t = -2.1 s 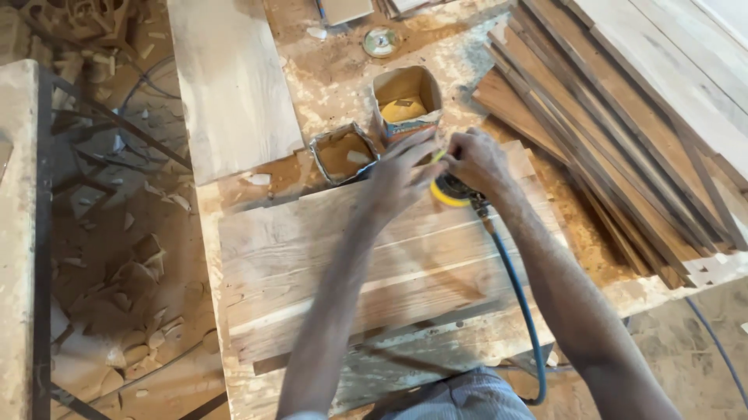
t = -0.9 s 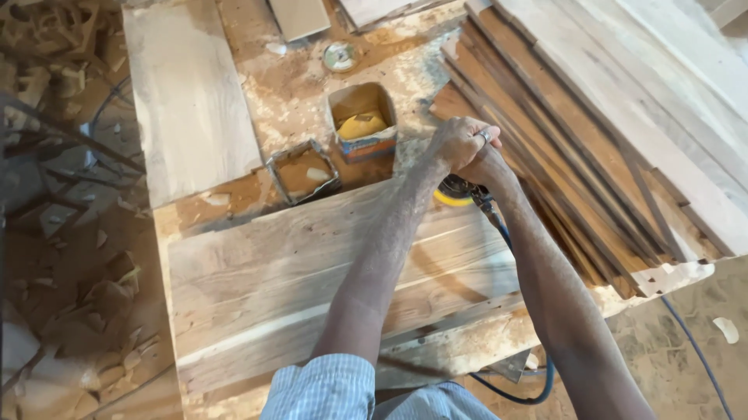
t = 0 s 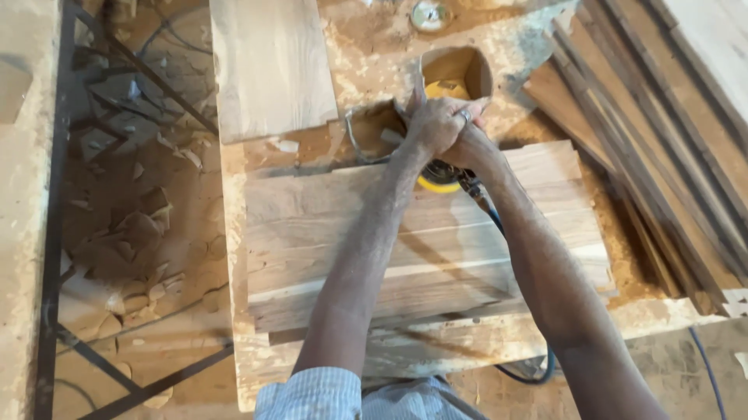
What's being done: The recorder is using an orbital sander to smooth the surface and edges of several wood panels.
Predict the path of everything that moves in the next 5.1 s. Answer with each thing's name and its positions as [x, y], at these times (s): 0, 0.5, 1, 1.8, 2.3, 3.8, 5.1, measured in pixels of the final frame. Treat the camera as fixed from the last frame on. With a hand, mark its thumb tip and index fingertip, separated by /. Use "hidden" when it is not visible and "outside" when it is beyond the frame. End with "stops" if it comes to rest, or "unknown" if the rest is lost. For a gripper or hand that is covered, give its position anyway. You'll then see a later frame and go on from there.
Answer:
black and yellow orbital sander: [441, 173] [385, 175] [331, 177] [285, 186] [343, 184] [438, 172] [553, 170]
left hand: [476, 109]/[482, 122] [401, 109]/[409, 122] [331, 107]/[343, 119] [259, 120]/[279, 127] [346, 118]/[357, 128] [471, 124]/[471, 132] [621, 121]/[615, 129]
right hand: [431, 143]/[429, 123] [374, 152]/[370, 131] [316, 156]/[318, 141] [273, 174]/[270, 156] [330, 162]/[328, 144] [420, 153]/[424, 129] [539, 151]/[550, 130]

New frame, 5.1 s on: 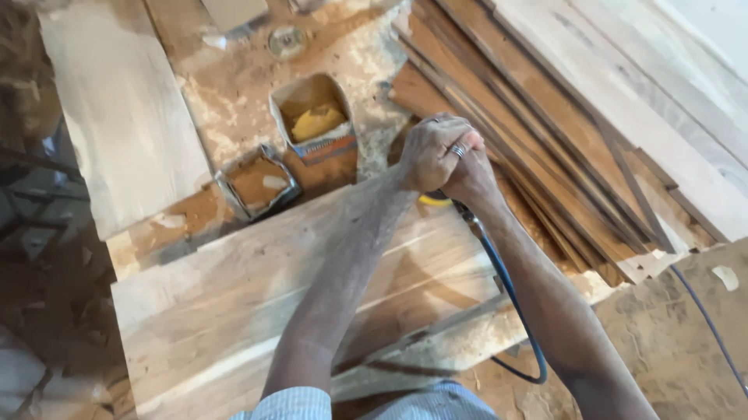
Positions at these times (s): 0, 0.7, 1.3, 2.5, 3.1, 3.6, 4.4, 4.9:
black and yellow orbital sander: [437, 190] [467, 216] [410, 220] [283, 273] [232, 292] [207, 297] [178, 325] [285, 213]
left hand: [472, 135]/[473, 142] [504, 167]/[503, 175] [423, 178]/[423, 183] [264, 232]/[279, 228] [203, 256]/[228, 252] [141, 274]/[177, 265] [112, 305]/[149, 289] [189, 303]/[177, 279]
right hand: [429, 165]/[432, 142] [446, 176]/[448, 155] [397, 197]/[399, 175] [274, 235]/[270, 220] [217, 254]/[209, 242] [204, 229]/[192, 233] [174, 250]/[178, 246] [263, 184]/[272, 178]

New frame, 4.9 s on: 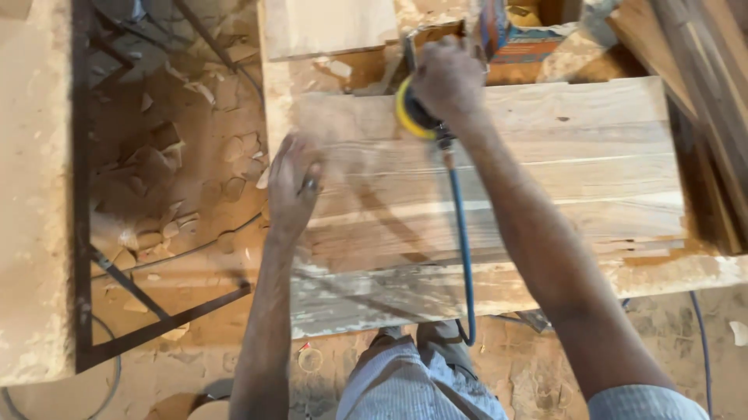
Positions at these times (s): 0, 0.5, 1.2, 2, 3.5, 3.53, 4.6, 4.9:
black and yellow orbital sander: [423, 108] [632, 140] [657, 165] [614, 159] [530, 134] [524, 140] [504, 146] [487, 184]
wood panel with pale streak: [485, 171] [461, 167] [466, 168] [463, 168] [463, 172] [461, 173] [485, 168] [485, 168]
left hand: [317, 163]/[301, 138] [318, 202]/[288, 164] [332, 197]/[289, 156] [327, 197]/[307, 161] [320, 196]/[299, 166] [319, 196]/[299, 165] [584, 129]/[570, 130] [547, 164]/[546, 166]
right hand: [416, 68]/[426, 65] [643, 114]/[652, 112] [668, 147]/[680, 147] [621, 143]/[633, 142] [542, 109]/[552, 107] [536, 114]/[545, 113] [505, 118]/[507, 109] [479, 135]/[505, 110]

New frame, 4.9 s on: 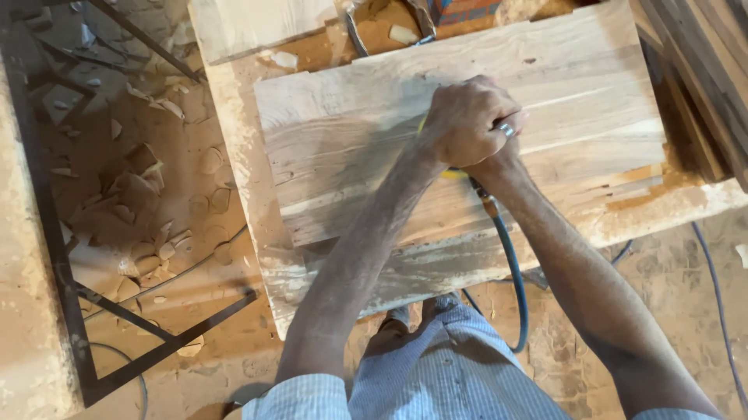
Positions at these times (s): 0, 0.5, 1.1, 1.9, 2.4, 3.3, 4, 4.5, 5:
black and yellow orbital sander: [458, 149] [418, 157] [378, 183] [316, 163] [277, 166] [413, 136] [595, 133] [565, 139] [521, 157]
left hand: [510, 118]/[511, 122] [459, 119]/[460, 127] [403, 149]/[407, 155] [317, 121]/[327, 123] [265, 110]/[278, 121] [450, 60]/[455, 76] [680, 88]/[664, 108] [638, 88]/[630, 105] [576, 118]/[572, 130]
right hand: [447, 103]/[469, 75] [404, 115]/[422, 79] [354, 135]/[362, 116] [305, 144]/[309, 121] [260, 142]/[265, 116] [472, 85]/[487, 67] [582, 112]/[595, 105] [544, 121]/[557, 107] [486, 123]/[480, 116]

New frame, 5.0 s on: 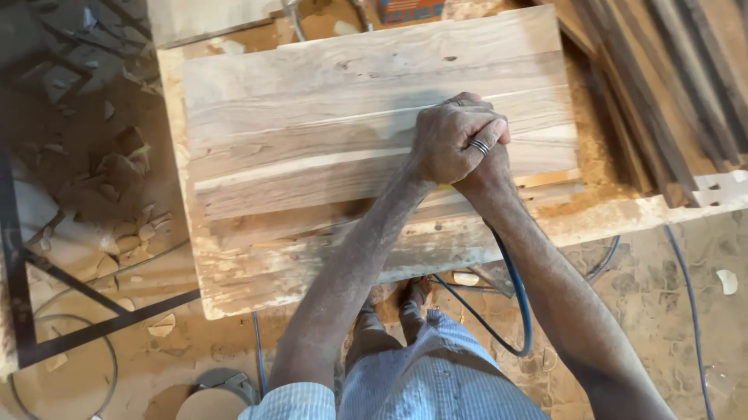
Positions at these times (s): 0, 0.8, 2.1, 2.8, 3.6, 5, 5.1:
black and yellow orbital sander: [459, 161] [373, 171] [191, 190] [424, 183] [440, 180] [337, 167] [392, 152]
left hand: [501, 122]/[501, 135] [393, 131]/[407, 144] [114, 173]/[152, 174] [462, 130]/[471, 139] [374, 229]/[357, 200] [279, 142]/[267, 122] [328, 117]/[309, 89]
right hand: [431, 126]/[427, 119] [367, 152]/[371, 142] [152, 193]/[144, 175] [413, 144]/[418, 137] [423, 179]/[440, 156] [329, 163]/[336, 154] [382, 149]/[396, 140]

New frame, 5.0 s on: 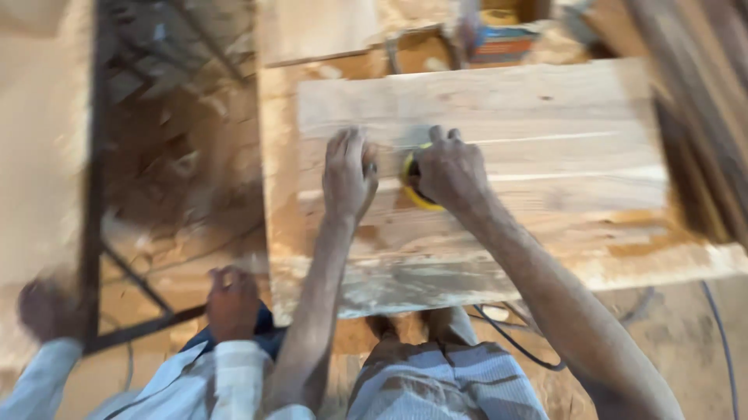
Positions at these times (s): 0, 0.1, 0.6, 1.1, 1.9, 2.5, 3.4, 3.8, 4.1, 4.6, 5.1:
black and yellow orbital sander: [425, 178] [480, 169] [614, 117] [554, 189] [716, 315] [630, 213] [618, 102] [608, 104] [555, 84] [448, 90] [335, 99]
wood panel with pale streak: [479, 146] [479, 146] [477, 152] [465, 148] [527, 189] [479, 186] [455, 167] [459, 168] [452, 162] [445, 155] [426, 163]
left hand: [375, 149]/[365, 129] [420, 130]/[404, 102] [482, 110]/[447, 86] [479, 100]/[442, 89] [527, 226]/[510, 220] [418, 207]/[391, 180] [315, 176]/[288, 194] [318, 174]/[289, 191] [316, 174]/[291, 193] [324, 173]/[292, 186] [333, 174]/[294, 182]
right hand: [418, 174]/[426, 165] [470, 165]/[484, 158] [595, 110]/[618, 100] [540, 202]/[541, 142] [698, 325]/outside [630, 203]/[640, 190] [616, 79]/[627, 80] [608, 78]/[614, 81] [551, 60]/[559, 63] [438, 70]/[444, 70] [318, 79]/[321, 75]

